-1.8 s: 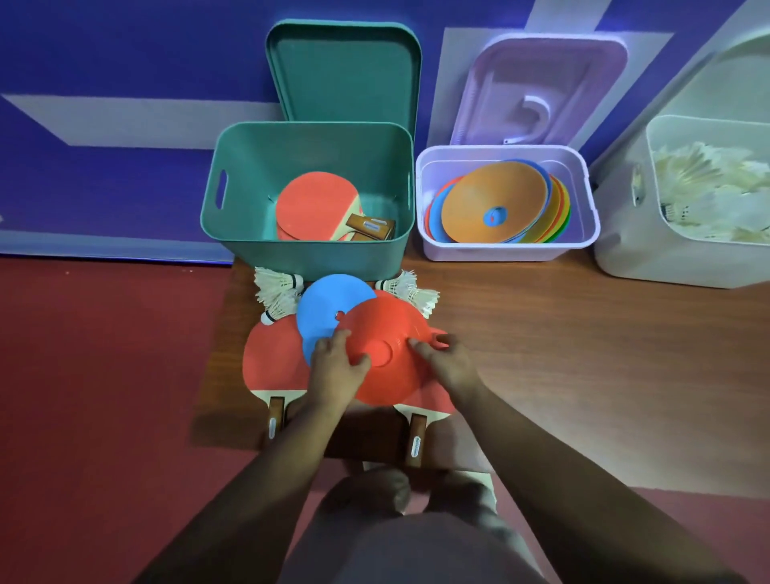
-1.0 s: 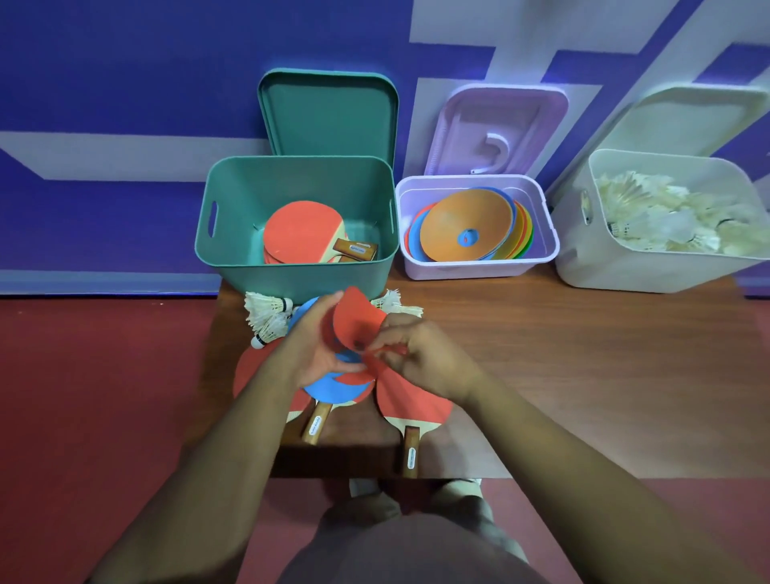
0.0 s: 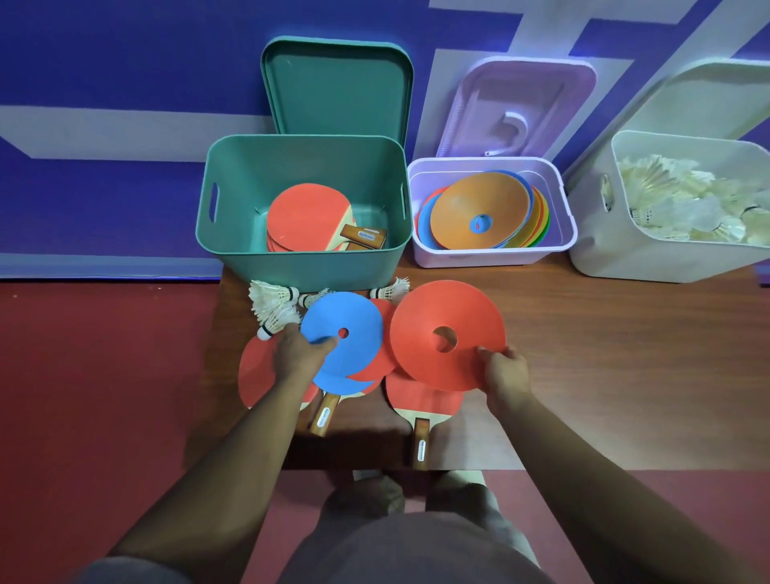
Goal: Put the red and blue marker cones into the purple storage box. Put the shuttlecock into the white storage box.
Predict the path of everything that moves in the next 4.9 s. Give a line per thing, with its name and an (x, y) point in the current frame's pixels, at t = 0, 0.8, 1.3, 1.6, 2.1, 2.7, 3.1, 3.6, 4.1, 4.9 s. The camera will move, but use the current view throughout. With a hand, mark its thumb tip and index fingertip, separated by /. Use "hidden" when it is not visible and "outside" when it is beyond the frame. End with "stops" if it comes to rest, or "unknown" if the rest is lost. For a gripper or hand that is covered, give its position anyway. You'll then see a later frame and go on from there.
red marker cone: (446, 336) (460, 326) (494, 228) (482, 210) (476, 178) stops
blue marker discs: (342, 336) (380, 327) (401, 286) (411, 274) (465, 244) (492, 198) (471, 208) stops
white shuttlecock: hidden hidden (684, 333) (684, 333) (684, 333) (684, 333) (684, 333) (684, 333) (561, 307) (521, 291)
white shuttlecock: hidden hidden hidden hidden (437, 303) (437, 303) (437, 303) (437, 303) (437, 303) (411, 322)
left hand: (337, 336)/(311, 338) (365, 338)/(358, 322) (391, 298)/(376, 278) (402, 284)/(392, 264) (455, 244)/(435, 224) (472, 170)/(472, 159) (454, 197)/(443, 172) (450, 282)/(461, 275) (404, 339)/(386, 323) (409, 344)/(401, 311)
right hand: (479, 353)/(480, 345) (511, 339)/(510, 322) (578, 250)/(568, 246) (550, 210)/(546, 223) (513, 250)/(503, 223) (532, 196)/(531, 166) (513, 198)/(511, 183) (511, 284)/(507, 276) (505, 345)/(502, 321) (433, 328)/(436, 299)

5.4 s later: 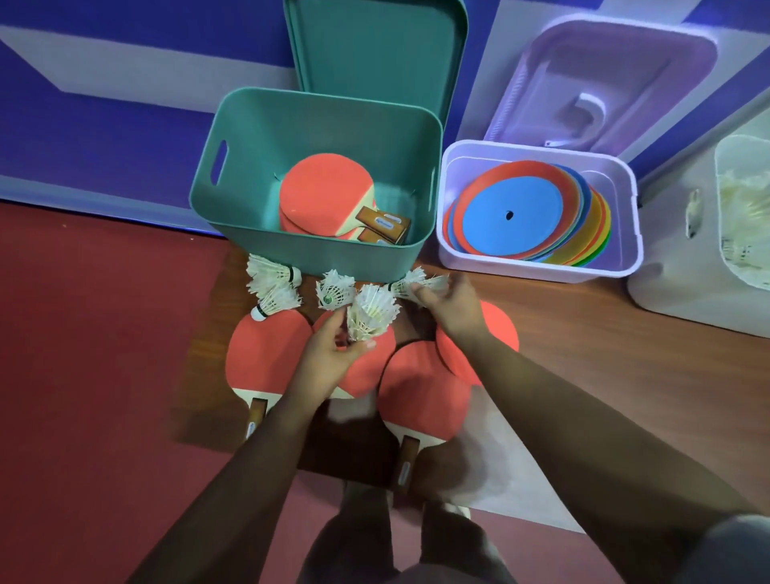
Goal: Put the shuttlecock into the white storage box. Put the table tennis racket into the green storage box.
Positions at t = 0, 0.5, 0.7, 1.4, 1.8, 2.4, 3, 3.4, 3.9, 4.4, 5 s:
white shuttlecock: (375, 306) (378, 298) (396, 308) (505, 335) (415, 316) (368, 324) outside outside outside hidden hidden
white shuttlecock: (363, 324) (363, 318) (372, 323) (437, 331) (381, 324) (355, 323) (593, 279) outside outside hidden hidden
white shuttlecock: (430, 288) (440, 291) (477, 287) (450, 289) (408, 293) (400, 294) (630, 258) outside outside hidden hidden
white shuttlecock: (405, 285) (405, 285) (405, 285) (429, 292) (442, 297) (444, 272) (692, 268) outside outside hidden hidden
left hand: (374, 344)/(367, 307) (373, 341)/(369, 309) (379, 346)/(375, 314) (438, 354)/(427, 311) (382, 350)/(374, 312) (363, 344)/(357, 308) (566, 299)/(581, 253) outside outside outside (618, 234)/(618, 214)
right hand: (410, 283)/(436, 285) (443, 294)/(459, 277) (482, 290)/(498, 271) (517, 300)/(507, 277) (453, 308)/(450, 297) (464, 284)/(465, 279) (685, 305)/(685, 305) outside outside outside outside

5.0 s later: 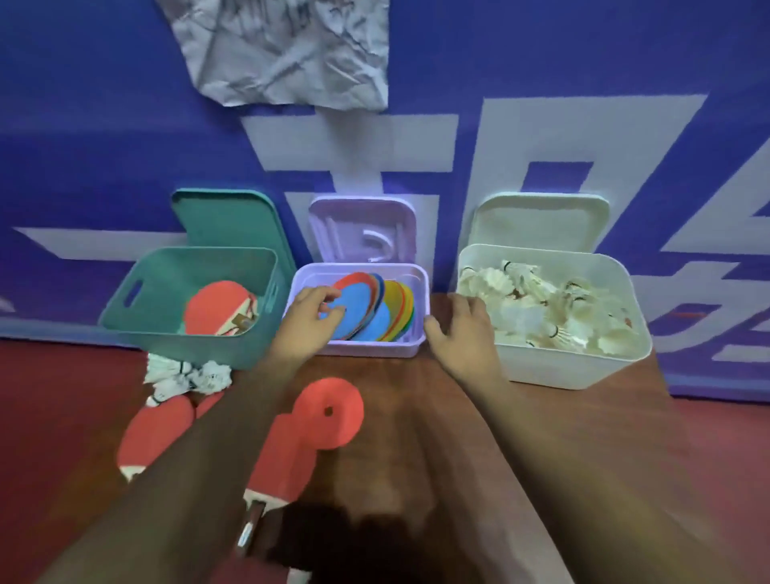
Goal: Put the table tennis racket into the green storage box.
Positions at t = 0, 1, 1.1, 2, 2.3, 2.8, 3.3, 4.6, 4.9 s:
red table tennis racket: (284, 460) (288, 455) (286, 454) (242, 427) (248, 420) (278, 425) (265, 429) (180, 275) (198, 291)
red table tennis racket: (209, 405) (209, 405) (209, 405) (185, 416) (191, 415) (213, 436) (209, 446) (174, 308) (193, 322)
red table tennis racket: (153, 435) (153, 435) (153, 435) (169, 434) (168, 439) (185, 449) (203, 448) (176, 314) (195, 327)
left hand: (336, 312)/(340, 300) (237, 478)/(241, 469) (231, 469)/(236, 463) (155, 442)/(131, 433) (148, 448)/(131, 444) (158, 458)/(158, 448) (199, 448)/(211, 433) (163, 283)/(171, 282) (185, 301)/(188, 297)
right hand: (428, 320)/(444, 307) (279, 470)/(278, 483) (284, 471)/(283, 479) (232, 441)/(237, 446) (227, 442)/(247, 441) (271, 455)/(274, 446) (272, 447)/(282, 418) (203, 309)/(220, 279) (214, 317)/(233, 286)

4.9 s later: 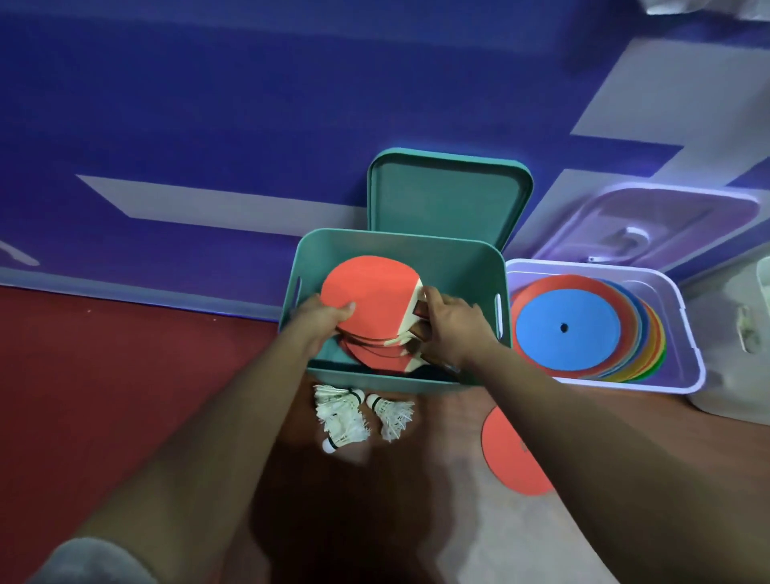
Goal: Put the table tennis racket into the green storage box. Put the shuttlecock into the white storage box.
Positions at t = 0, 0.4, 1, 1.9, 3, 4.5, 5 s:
white shuttlecock: (346, 432) (346, 432) (346, 432) (372, 457) (417, 477) (416, 474) (429, 461)
white shuttlecock: (391, 414) (391, 414) (391, 414) (418, 443) (435, 460) (434, 443) (450, 443)
white shuttlecock: (333, 409) (333, 409) (333, 409) (333, 409) (333, 409) (405, 477) (415, 476)
white shuttlecock: (338, 397) (338, 397) (338, 397) (338, 397) (338, 397) (338, 397) (345, 417)
left hand: (355, 310)/(349, 300) (362, 319)/(337, 299) (330, 450)/(324, 442) (359, 486)/(354, 461) (404, 502)/(404, 475) (406, 487)/(406, 452) (347, 439)/(350, 408)
right hand: (413, 341)/(427, 294) (423, 332)/(440, 297) (431, 452)/(437, 426) (420, 461)/(428, 439) (426, 485)/(432, 444) (410, 487)/(436, 431) (432, 472)/(455, 430)

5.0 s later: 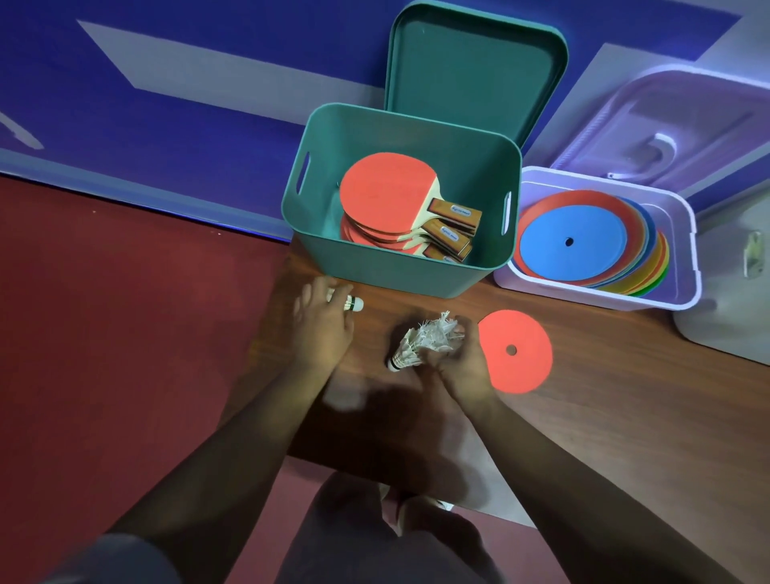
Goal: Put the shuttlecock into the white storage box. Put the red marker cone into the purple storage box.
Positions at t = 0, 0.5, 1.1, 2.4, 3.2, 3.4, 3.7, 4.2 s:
white shuttlecock: (419, 344) (448, 328) (566, 329) outside hidden hidden hidden hidden
white shuttlecock: (440, 334) (476, 319) (620, 334) outside hidden hidden hidden hidden
white shuttlecock: (404, 355) (432, 334) (602, 341) outside hidden hidden hidden hidden
white shuttlecock: (343, 301) (364, 316) (542, 335) outside hidden hidden hidden hidden
left hand: (343, 319)/(348, 291) (384, 330)/(366, 323) (550, 348)/(538, 327) outside outside (631, 323)/(642, 318) (500, 355)/(488, 347) (496, 349)/(501, 344)
right hand: (421, 354)/(447, 320) (453, 335)/(486, 306) (579, 348)/(625, 322) outside outside (766, 347)/(763, 338) (617, 358)/(613, 362) (563, 361)/(569, 357)

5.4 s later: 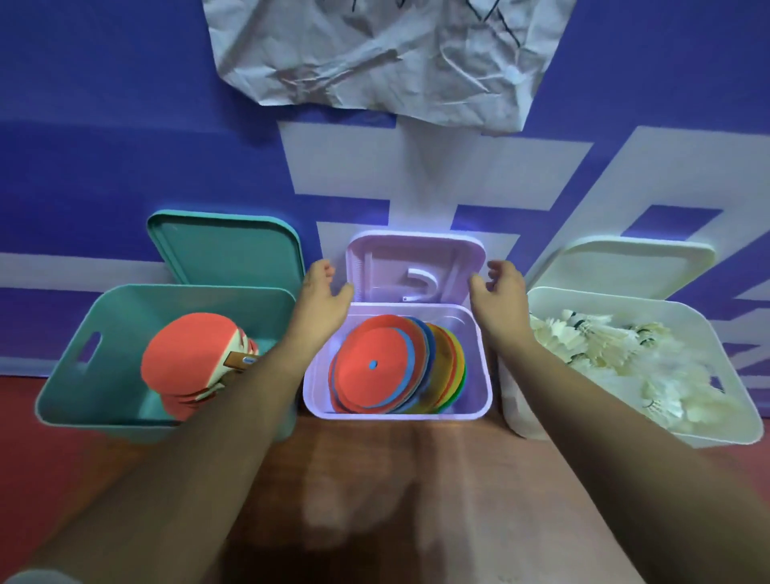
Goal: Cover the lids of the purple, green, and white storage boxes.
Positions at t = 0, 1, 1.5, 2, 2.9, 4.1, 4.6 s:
purple box lid: (415, 269) (437, 279) (458, 340) (426, 368) (407, 359) (403, 364) (405, 368)
left hand: (349, 287)/(332, 271) (341, 264)/(354, 249) (364, 355)/(379, 352) (325, 365)/(328, 366) (329, 388)/(309, 390) (317, 386)/(308, 373) (321, 391)/(306, 367)
right hand: (471, 277)/(485, 269) (523, 253)/(527, 242) (550, 322)/(559, 308) (541, 330)/(525, 336) (491, 372)/(497, 371) (481, 378)/(489, 351) (481, 384)/(490, 355)

